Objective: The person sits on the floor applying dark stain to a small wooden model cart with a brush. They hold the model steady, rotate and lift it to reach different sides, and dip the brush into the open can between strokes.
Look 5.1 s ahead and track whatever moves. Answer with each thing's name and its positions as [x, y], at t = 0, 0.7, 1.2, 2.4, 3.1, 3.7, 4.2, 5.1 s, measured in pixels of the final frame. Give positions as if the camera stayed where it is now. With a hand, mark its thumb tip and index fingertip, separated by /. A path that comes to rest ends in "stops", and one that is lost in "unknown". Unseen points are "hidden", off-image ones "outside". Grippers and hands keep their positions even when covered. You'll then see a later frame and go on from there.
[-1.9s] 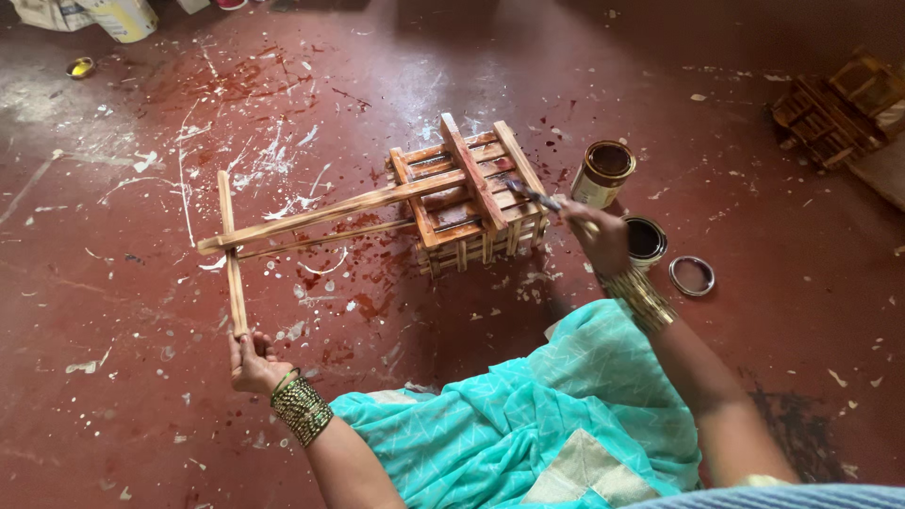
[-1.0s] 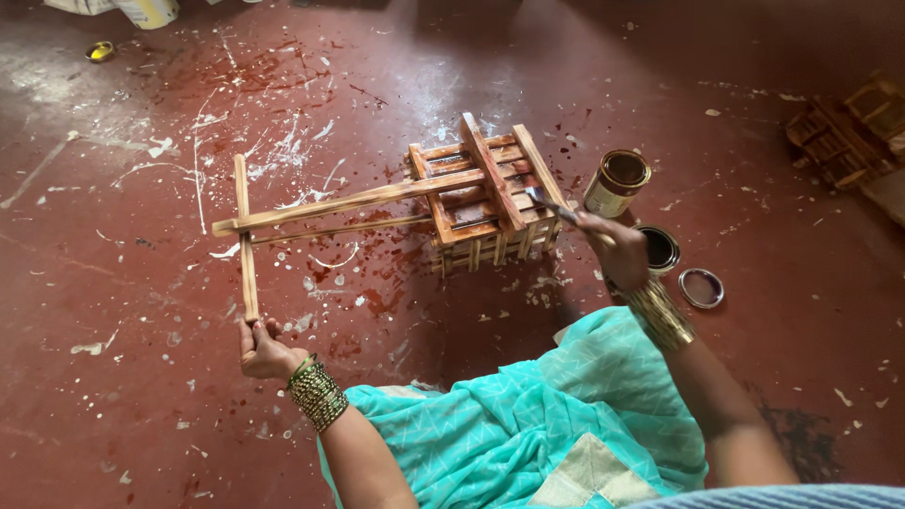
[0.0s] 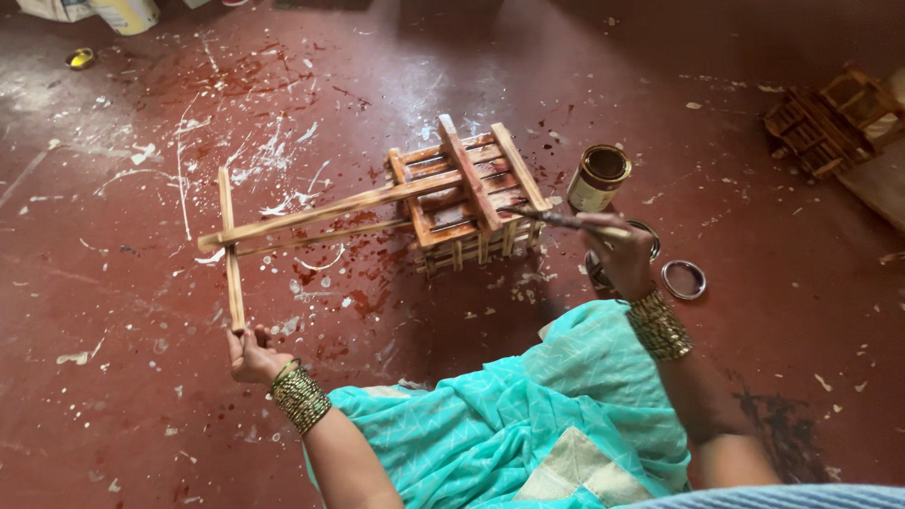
paintbrush: [560, 221] [550, 208] [543, 224] [521, 242] [515, 266] [543, 234] [518, 146] [561, 204]
left hand: [245, 326]/[225, 322] [232, 333]/[224, 328] [235, 332]/[227, 326] [245, 322]/[227, 317] [245, 321]/[224, 320] [244, 321]/[227, 317] [247, 327]/[244, 329] [250, 322]/[246, 322]
right hand: [584, 233]/[584, 216] [555, 214]/[558, 205] [556, 223]/[560, 217] [524, 278]/[518, 262] [518, 290]/[518, 278] [543, 250]/[542, 238] [521, 161]/[518, 144] [576, 219]/[569, 206]

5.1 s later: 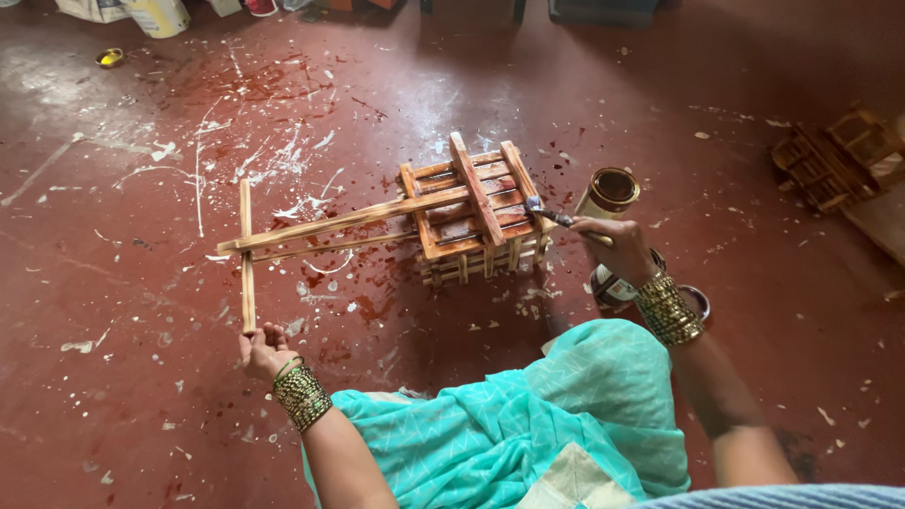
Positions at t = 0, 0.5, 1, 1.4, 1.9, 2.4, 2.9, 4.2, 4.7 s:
paintbrush: [568, 222] [593, 238] [518, 168] [535, 195] [567, 224] [527, 176] [559, 238] [571, 190] [596, 230]
left hand: [253, 322]/[249, 322] [253, 321]/[247, 322] [253, 324]/[247, 325] [254, 322]/[245, 320] [252, 322]/[238, 318] [250, 326]/[244, 325] [246, 323]/[233, 319] [230, 327]/[221, 324] [227, 322]/[236, 321]
right hand: [583, 237]/[577, 225] [604, 251]/[600, 236] [508, 166]/[505, 161] [538, 199]/[532, 194] [571, 230]/[565, 221] [530, 180]/[527, 175] [573, 242]/[568, 231] [592, 179]/[590, 180] [614, 226]/[611, 227]

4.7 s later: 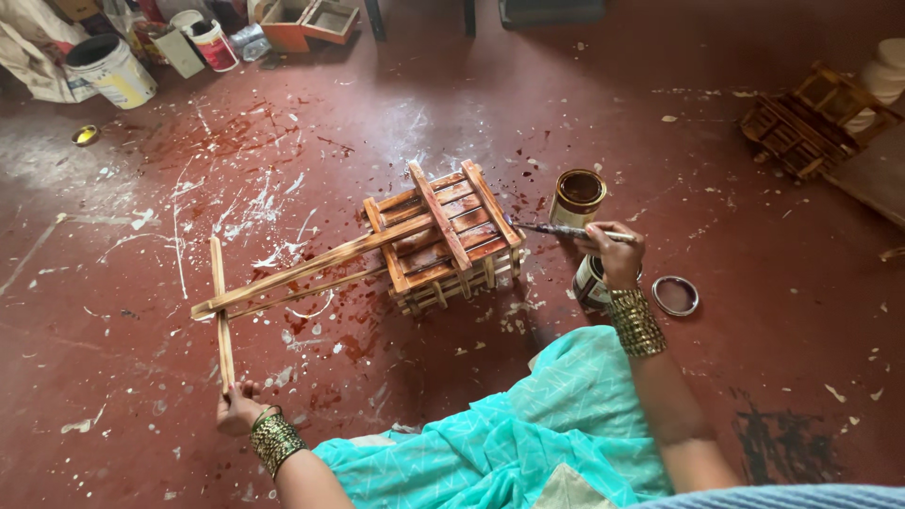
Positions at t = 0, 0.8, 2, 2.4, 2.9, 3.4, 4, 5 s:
wooden model cart: [420, 242] [397, 261] stops
paintbrush: [574, 232] [499, 197] [489, 208] [495, 208] [498, 209] [494, 206] [496, 201] [499, 199]
left hand: [222, 377]/[231, 374] [195, 419]/[194, 422] [191, 426]/[195, 424] stops
right hand: [591, 225]/[589, 226] [509, 213]/[512, 195] [496, 218]/[488, 207] [497, 216]/[497, 201] [505, 217]/[503, 202] [502, 219]/[498, 204] [504, 210]/[499, 196] [509, 208]/[507, 192]

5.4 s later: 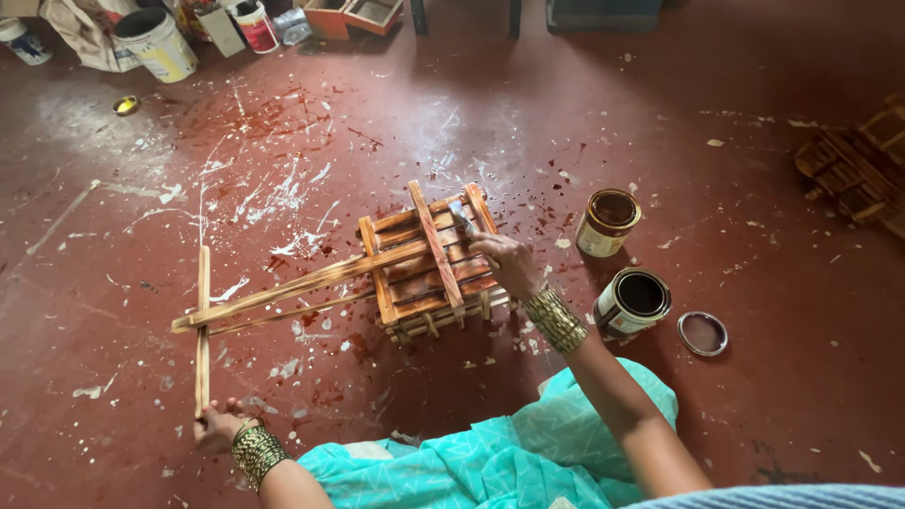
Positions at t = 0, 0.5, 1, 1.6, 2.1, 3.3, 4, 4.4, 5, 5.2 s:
paintbrush: [471, 233] [456, 226] [479, 214] [545, 257] [547, 325] [512, 318] [514, 311] [532, 336] [567, 302] [569, 302]
left hand: [195, 402]/[207, 399] [199, 402]/[208, 399] [202, 404]/[213, 399] [225, 384]/[221, 400] [255, 366]/[228, 381] [261, 365]/[233, 368] [263, 363]/[237, 366] [264, 362]/[238, 365] [259, 366]/[232, 368] [259, 367]/[231, 368]
right hand: [481, 250]/[472, 246] [459, 234]/[450, 228] [482, 222]/[476, 221] [547, 266]/[540, 254] [564, 354]/[548, 343] [524, 339]/[514, 329] [527, 344]/[510, 329] [531, 342]/[526, 329] [581, 319]/[585, 304] [584, 321]/[589, 306]

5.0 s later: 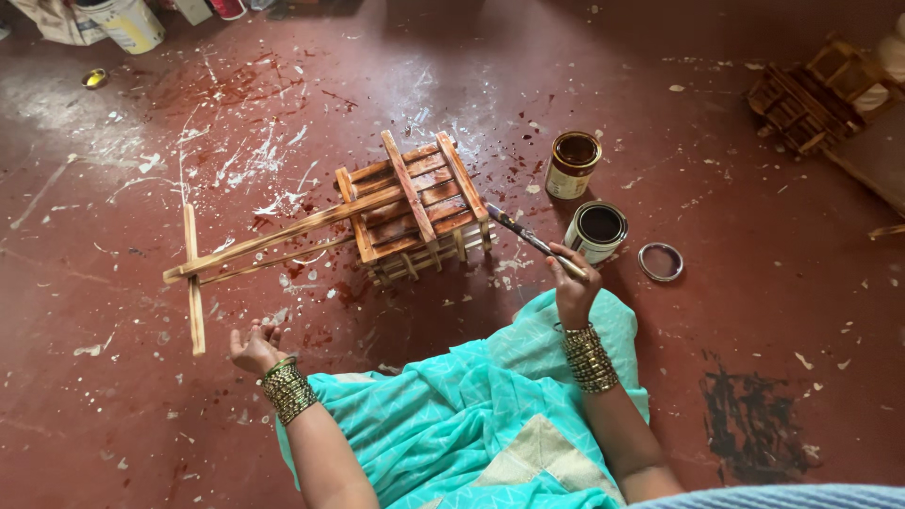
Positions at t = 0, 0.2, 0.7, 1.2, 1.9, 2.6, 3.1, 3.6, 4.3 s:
paintbrush: [537, 243] [539, 241] [533, 237] [540, 244] [533, 251] [534, 248] [613, 244] [661, 259] [626, 241]
left hand: [252, 320]/[226, 324] [251, 322]/[225, 325] [250, 320]/[223, 324] [251, 321]/[224, 325] [259, 315]/[230, 317] [353, 276]/[336, 266] [384, 267]/[366, 252] [365, 267]/[338, 250] [367, 282]/[361, 272]
right hand: [550, 258]/[554, 244] [552, 259]/[557, 244] [539, 256]/[541, 240] [554, 261]/[554, 245] [544, 270]/[543, 256] [554, 270]/[556, 258] [628, 256]/[643, 252] [662, 263]/[672, 256] [620, 243]/[624, 237]

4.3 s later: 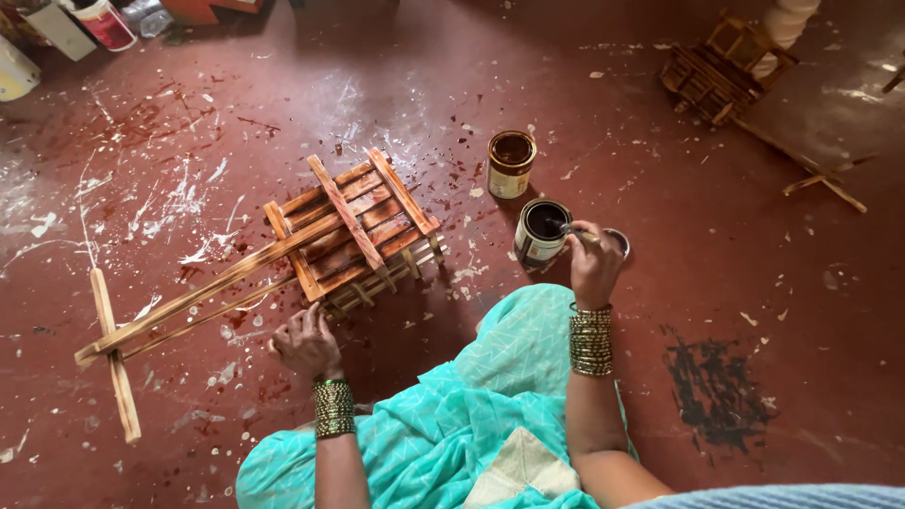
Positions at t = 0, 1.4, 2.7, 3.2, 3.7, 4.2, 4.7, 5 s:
paintbrush: [575, 232] [593, 223] [592, 213] [482, 246] [466, 256] [461, 260] [470, 258] [462, 260]
left hand: [322, 313]/[314, 304] [329, 313]/[327, 295] [320, 309]/[318, 282] stops
right hand: [570, 234]/[572, 228] [593, 226]/[599, 216] [610, 219]/[618, 212] [514, 250]/[512, 239] [488, 261]/[484, 252] [484, 263]/[480, 254] [489, 261]/[485, 253] [482, 267]/[479, 257]

